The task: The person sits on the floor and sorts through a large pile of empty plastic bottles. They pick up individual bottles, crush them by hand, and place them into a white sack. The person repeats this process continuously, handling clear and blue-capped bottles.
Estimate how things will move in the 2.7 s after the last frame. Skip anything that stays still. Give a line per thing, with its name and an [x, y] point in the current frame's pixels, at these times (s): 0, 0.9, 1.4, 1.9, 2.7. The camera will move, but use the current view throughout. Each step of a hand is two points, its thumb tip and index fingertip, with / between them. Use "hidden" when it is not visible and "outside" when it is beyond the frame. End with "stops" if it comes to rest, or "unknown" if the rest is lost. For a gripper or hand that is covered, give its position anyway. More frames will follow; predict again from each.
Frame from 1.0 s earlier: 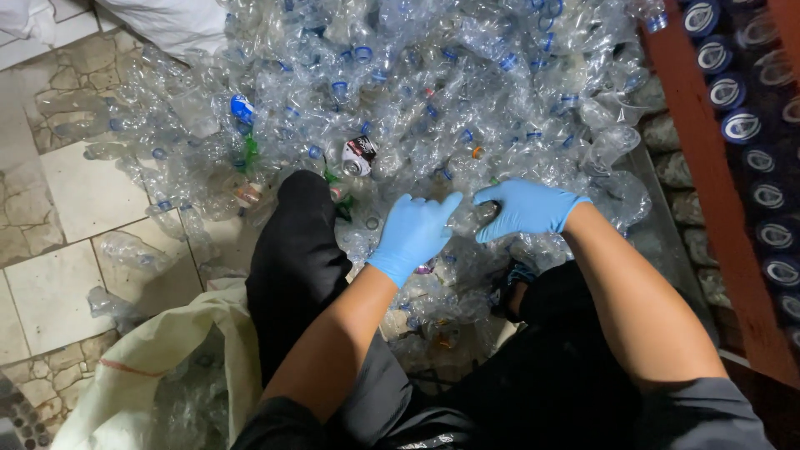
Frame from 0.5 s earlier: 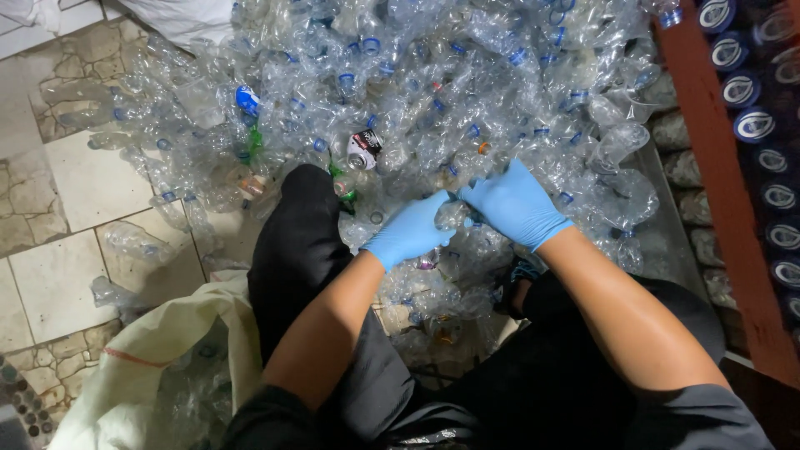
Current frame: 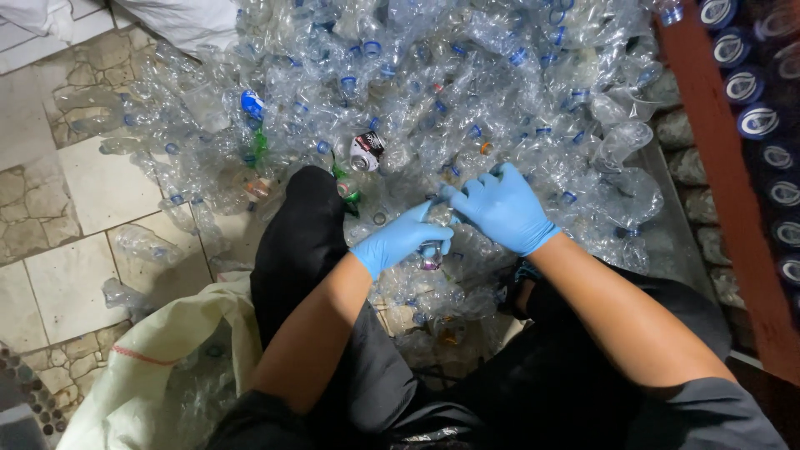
clear plastic bottle: [446, 212] [449, 212] [447, 223] [438, 214] [175, 415]
left hand: [451, 235]/[456, 196] [426, 201]/[450, 164] [427, 226]/[430, 223] [431, 223]/[432, 216] [186, 447]/[135, 424]
right hand: [459, 211]/[458, 193] [466, 221]/[450, 193] [449, 251]/[458, 220] [454, 207]/[457, 202] [422, 210]/[424, 191]

